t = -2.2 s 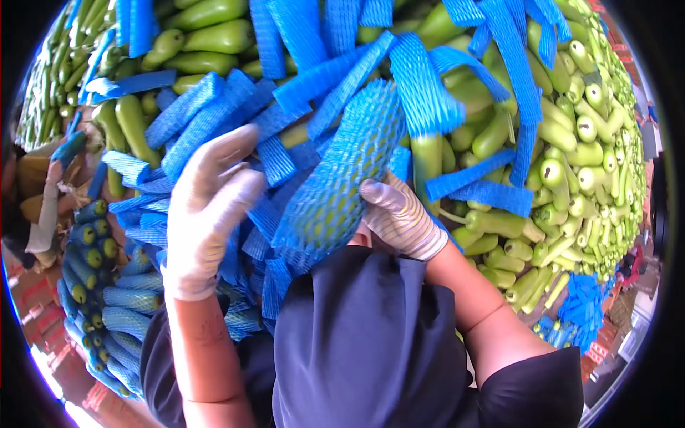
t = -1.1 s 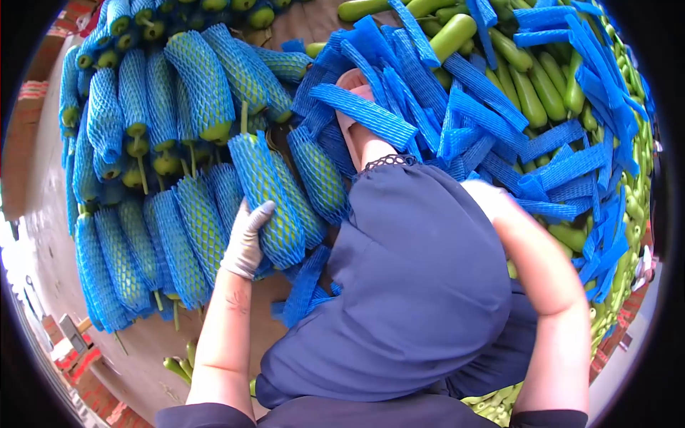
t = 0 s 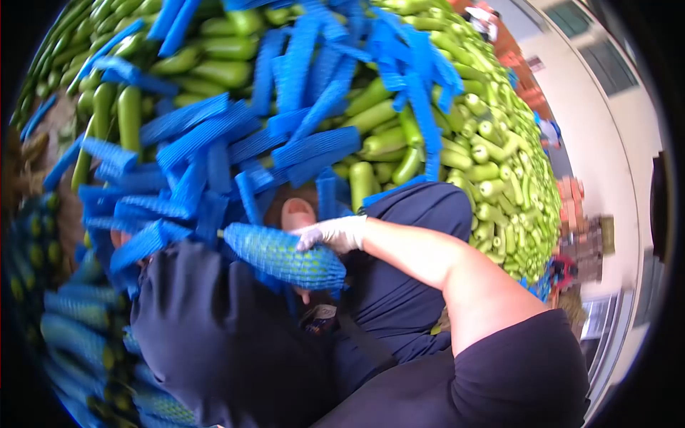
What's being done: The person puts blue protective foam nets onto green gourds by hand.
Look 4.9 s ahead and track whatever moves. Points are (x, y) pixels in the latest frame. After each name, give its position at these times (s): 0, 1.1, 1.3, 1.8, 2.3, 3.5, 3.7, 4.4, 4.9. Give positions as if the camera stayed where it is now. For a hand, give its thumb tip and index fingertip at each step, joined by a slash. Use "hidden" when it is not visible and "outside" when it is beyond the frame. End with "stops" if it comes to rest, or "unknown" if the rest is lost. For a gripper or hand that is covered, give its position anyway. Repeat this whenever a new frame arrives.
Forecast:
green gourd in blue foam net: (285, 256) (450, 172) (455, 172) (452, 178) (452, 176) hidden hidden hidden hidden
blue foam net: hidden hidden hidden hidden hidden (470, 244) (528, 282) (486, 247) (200, 119)
left hand: (207, 262)/(215, 254) (322, 176)/(317, 166) (314, 189)/(308, 177) (284, 239)/(275, 222) (251, 241)/(240, 220) (517, 297)/(515, 240) (549, 301)/(556, 262) (493, 304)/(519, 277) (197, 120)/(211, 111)
right hand: (299, 249)/(278, 246) (460, 170)/(464, 167) (472, 165)/(470, 166) (496, 173)/(494, 163) (469, 170)/(468, 170) (499, 137)/(454, 111) (540, 297)/(538, 189) (466, 232)/(459, 208) (245, 121)/(237, 106)

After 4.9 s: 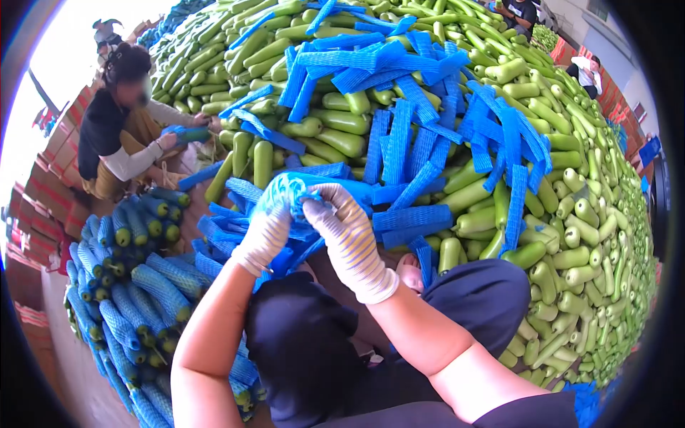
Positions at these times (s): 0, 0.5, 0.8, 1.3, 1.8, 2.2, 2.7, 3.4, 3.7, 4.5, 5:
blue foam net: (291, 197) (266, 212) (285, 243) (295, 214) (289, 238) (281, 226) (270, 233) (271, 233) (288, 230) (292, 213) (193, 311)
green gourd with long stem: hidden hidden hidden (293, 180) (293, 180) (307, 197) (299, 197) (293, 208) (294, 213) (289, 208) (193, 311)
blue foam net: hidden (247, 184) (249, 190) (260, 179) (272, 195) stops
bunch of loose blue foam nets: (337, 190) (337, 190) (303, 219) (325, 250) (326, 251) (295, 203) (295, 203) (295, 203) (295, 203) hidden hidden
left hand: (294, 194)/(304, 189) (285, 226)/(284, 213) (304, 233)/(297, 220) (315, 201)/(317, 194) (306, 228)/(311, 218) (310, 207)/(315, 199) (291, 217)/(297, 208) (277, 245)/(286, 237) (281, 236)/(290, 230) (283, 212)/(287, 205) (183, 302)/(185, 302)
right hand: (306, 207)/(304, 197) (283, 225)/(283, 223) (306, 215)/(302, 188) (345, 273)/(348, 273) (327, 272)/(320, 264) (316, 216)/(327, 210) (314, 203)/(310, 181) (284, 225)/(285, 214) (306, 203)/(306, 206) (296, 232)/(306, 216) (342, 240)/(337, 214)

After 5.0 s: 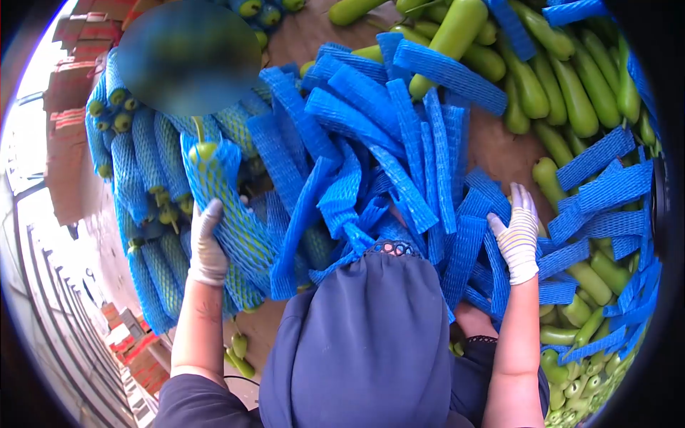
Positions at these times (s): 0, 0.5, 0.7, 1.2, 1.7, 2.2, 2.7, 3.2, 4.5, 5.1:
blue foam net: (230, 214) (167, 161) hidden hidden hidden hidden hidden hidden hidden hidden
green gourd with long stem: (230, 214) (168, 161) hidden hidden hidden hidden hidden hidden hidden hidden
blue foam net: hidden hidden hidden (486, 170) (504, 167) (524, 150) (514, 160) (448, 146) (469, 150) (492, 205)
green gourd: hidden hidden hidden hidden hidden hidden hidden hidden (476, 149) (495, 198)
left hand: (216, 204)/(224, 184) (160, 141)/(143, 131) (189, 150)/(176, 124) (468, 151)/(469, 127) (503, 182)/(501, 179) (515, 207)/(541, 192) (500, 165)/(504, 160) (471, 121)/(491, 113) (456, 180)/(464, 166) (491, 161)/(491, 156)
right hand: (494, 219)/(516, 184) (510, 211)/(530, 184) (495, 218)/(515, 190) (511, 192)/(515, 172) (505, 197)/(512, 161) (526, 167)/(530, 159) (533, 185)/(524, 174) (530, 121)/(526, 116) (507, 120)/(503, 121) (502, 210)/(498, 180)

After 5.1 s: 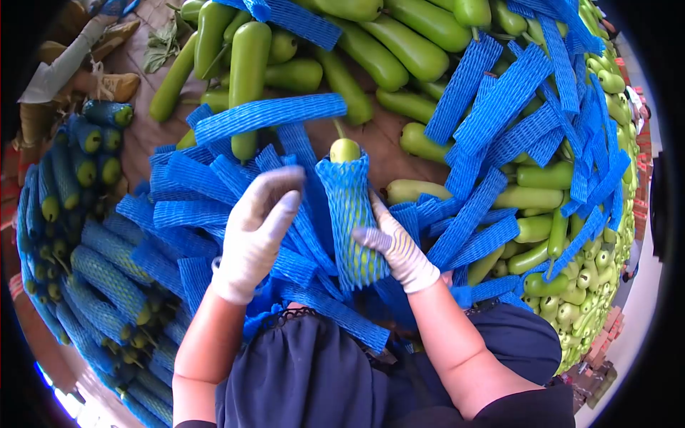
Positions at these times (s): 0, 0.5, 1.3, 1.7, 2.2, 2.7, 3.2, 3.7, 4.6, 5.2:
blue foam net: (352, 223) (336, 217) (242, 218) (198, 272) (162, 396) hidden hidden hidden hidden hidden
green gourd: (352, 214) (336, 215) (242, 218) (198, 272) (162, 396) hidden hidden hidden hidden hidden
blue foam net: (271, 112) (271, 112) (271, 112) (271, 112) (271, 112) (271, 112) (269, 141) (276, 177) (305, 191) (323, 160)
left hand: (303, 201)/(308, 190) (225, 181)/(225, 170) (224, 232)/(272, 206) (191, 312)/(224, 264) (186, 406)/(158, 404) (182, 293)/(159, 263) (249, 166)/(252, 141) (290, 228)/(281, 190) (254, 210)/(249, 190) (284, 187)/(301, 167)
right hand: (357, 228)/(354, 189) (337, 253)/(347, 189) (330, 195)/(330, 146) (326, 118)/(333, 98) (388, 210)/(396, 176) (278, 163)/(270, 127) (234, 220)/(266, 127) (285, 257)/(298, 179) (337, 196)/(333, 175) (316, 226)/(316, 212)

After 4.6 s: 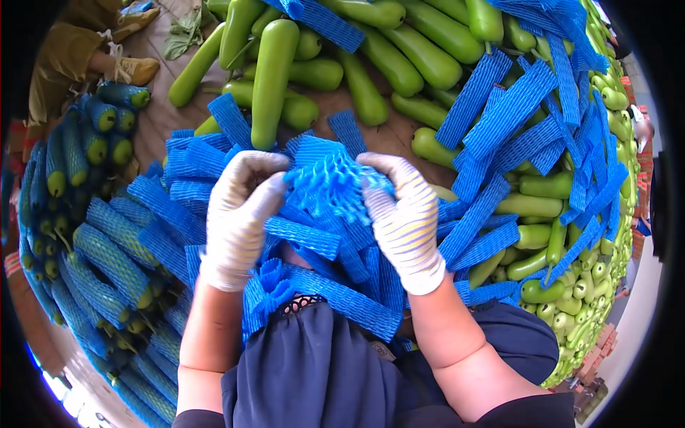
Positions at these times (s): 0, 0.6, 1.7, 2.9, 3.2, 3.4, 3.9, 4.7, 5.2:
blue foam net: (326, 180) (344, 154) (240, 172) (280, 245) (315, 225) (339, 193) (398, 207) (149, 335) (147, 389)
long green gourd: (272, 82) (272, 82) (272, 82) (362, 180) (368, 183) (384, 173) (408, 208) (140, 341) (146, 389)
left hand: (287, 188)/(283, 169) (313, 171)/(329, 155) (264, 117)/(260, 94) (348, 219)/(337, 183) (388, 179)/(381, 152) (369, 191)/(374, 160) (410, 280)/(420, 249) (156, 355)/(147, 328) (164, 397)/(133, 391)
right hand: (362, 183)/(359, 164) (337, 212)/(338, 199) (282, 185)/(282, 173) (339, 246)/(335, 204) (399, 150)/(392, 151) (395, 140)/(392, 142) (424, 204)/(392, 206) (391, 217)/(379, 183) (382, 218)/(376, 194)

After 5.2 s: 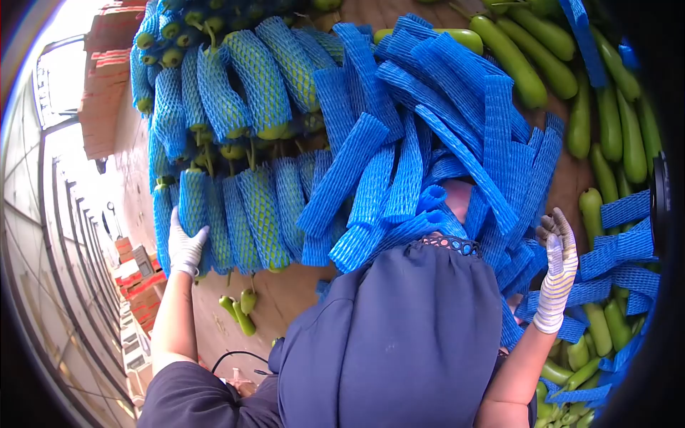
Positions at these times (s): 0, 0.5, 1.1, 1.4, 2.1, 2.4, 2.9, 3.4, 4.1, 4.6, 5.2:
blue foam net: (342, 173) (342, 173) (383, 88) (543, 143) (532, 143) (529, 144) (530, 160) (553, 142) (566, 188) (529, 138) (473, 118)
left hand: (204, 231)/(175, 207) (184, 252)/(189, 232) (359, 125)/(360, 107) (532, 134)/(530, 134) (527, 219)/(556, 165) (528, 213)/(549, 175) (542, 155)/(542, 130) (569, 274)/(605, 273) (545, 187)/(552, 181) (517, 150)/(526, 137) (499, 142)/(507, 131)
right hand: (556, 233)/(556, 210) (550, 234)/(552, 213) (540, 241)/(545, 217) (509, 219)/(533, 166) (556, 197)/(546, 163) (528, 194)/(548, 164) (555, 199)/(547, 169) (560, 167)/(561, 162) (560, 197)/(559, 191) (522, 189)/(516, 179) (560, 151)/(561, 142)

